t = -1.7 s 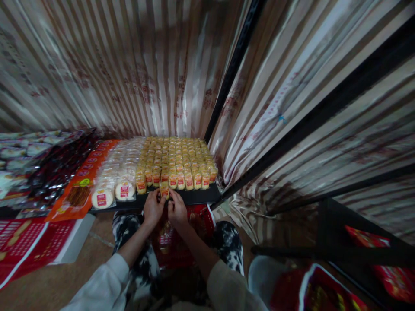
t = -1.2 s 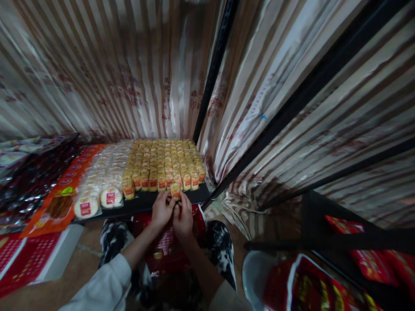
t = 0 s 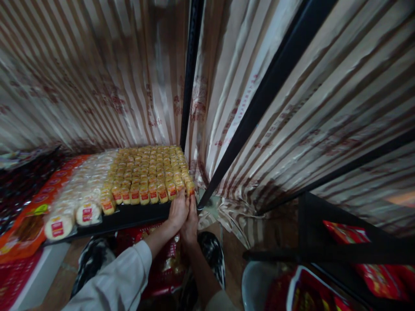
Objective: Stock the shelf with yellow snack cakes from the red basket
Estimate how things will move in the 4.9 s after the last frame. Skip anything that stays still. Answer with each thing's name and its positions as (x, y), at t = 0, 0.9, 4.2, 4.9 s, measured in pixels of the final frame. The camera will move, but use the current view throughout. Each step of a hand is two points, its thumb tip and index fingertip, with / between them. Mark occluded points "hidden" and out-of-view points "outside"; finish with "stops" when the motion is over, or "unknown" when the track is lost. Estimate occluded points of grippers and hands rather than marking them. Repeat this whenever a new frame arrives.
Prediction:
yellow snack cake with red label: hidden hidden (159, 231) (148, 200)
left hand: (187, 198)/(188, 190) (174, 213)/(180, 206) (158, 236)/(159, 235) (145, 203)/(145, 197)
right hand: (185, 208)/(192, 195) (185, 207)/(186, 194) (163, 239)/(163, 229) (152, 216)/(150, 204)

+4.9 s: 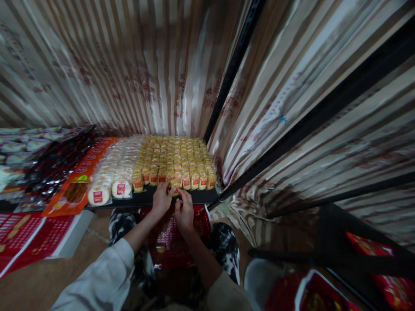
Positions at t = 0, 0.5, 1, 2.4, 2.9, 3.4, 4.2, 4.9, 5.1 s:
yellow snack cake with red label: (176, 186) (178, 183) (178, 181) stops
left hand: (173, 188)/(172, 183) (175, 187)/(173, 180) (175, 190)/(179, 189) (176, 187)/(178, 187) (177, 188)/(179, 184) (175, 188)/(178, 184) (169, 192)/(173, 181) stops
right hand: (179, 200)/(177, 189) (182, 198)/(179, 187) (182, 200)/(179, 185) (185, 194)/(184, 179) (181, 188)/(183, 177) (181, 190)/(178, 181) (181, 193)/(178, 179) (181, 190)/(177, 177) (181, 190)/(177, 176)

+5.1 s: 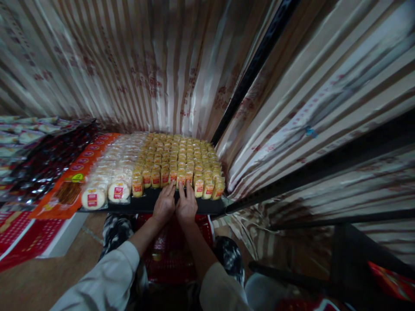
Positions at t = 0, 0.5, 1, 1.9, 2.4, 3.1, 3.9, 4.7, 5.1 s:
left hand: (171, 197)/(177, 186) (170, 198)/(176, 187) (171, 197)/(177, 186) (170, 193)/(168, 178) (171, 191)/(168, 176) (169, 191)/(168, 176) (167, 191)/(167, 178) (161, 193)/(167, 180) (145, 198)/(149, 186)
right hand: (183, 197)/(180, 182) (182, 196)/(181, 182) (182, 196)/(180, 182) (181, 196)/(180, 181) (180, 196)/(180, 181) (181, 197)/(181, 181) (184, 197)/(182, 185) (174, 204)/(170, 191) (162, 202)/(156, 184)

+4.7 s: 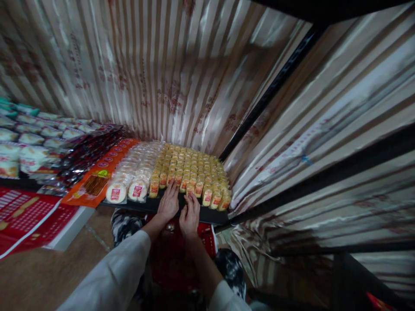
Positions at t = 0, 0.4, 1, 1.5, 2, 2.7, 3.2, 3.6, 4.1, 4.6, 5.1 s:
left hand: (174, 198)/(180, 187) (161, 200)/(165, 189) (161, 196)/(161, 184) (160, 196)/(160, 183) (160, 195)/(160, 183) (161, 193)/(161, 181) (161, 193)/(162, 181) (161, 193)/(161, 181) (162, 194)/(162, 183) stops
right hand: (187, 208)/(184, 196) (175, 205)/(172, 188) (167, 194)/(166, 180) (165, 193)/(165, 180) (163, 191)/(165, 179) unknown

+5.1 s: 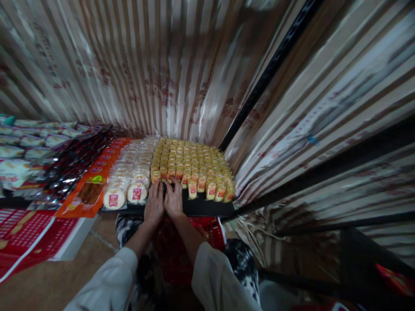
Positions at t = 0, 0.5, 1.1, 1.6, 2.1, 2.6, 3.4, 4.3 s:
yellow snack cake with red label: (193, 189) (193, 189) (193, 190) (177, 183) stops
left hand: (161, 195)/(164, 184) (165, 202)/(172, 192) (187, 202)/(188, 193) (171, 196)/(173, 187) (171, 197)/(176, 186) (174, 193)/(176, 183) (178, 190)/(179, 182) (177, 189)/(178, 179)
right hand: (169, 191)/(165, 181) (196, 203)/(194, 192) (196, 201)/(196, 191) (182, 195)/(179, 185) (184, 197)/(181, 185) (184, 196)/(186, 183) stops

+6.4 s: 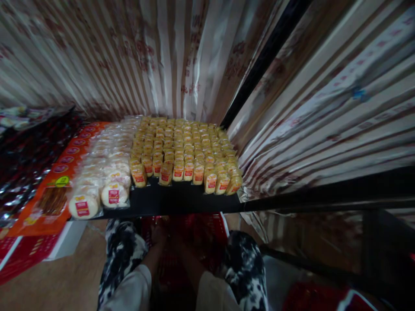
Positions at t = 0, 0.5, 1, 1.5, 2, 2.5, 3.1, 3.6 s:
yellow snack cake with red label: hidden hidden hidden (170, 236) (154, 215) (154, 194) (151, 176) (151, 174)

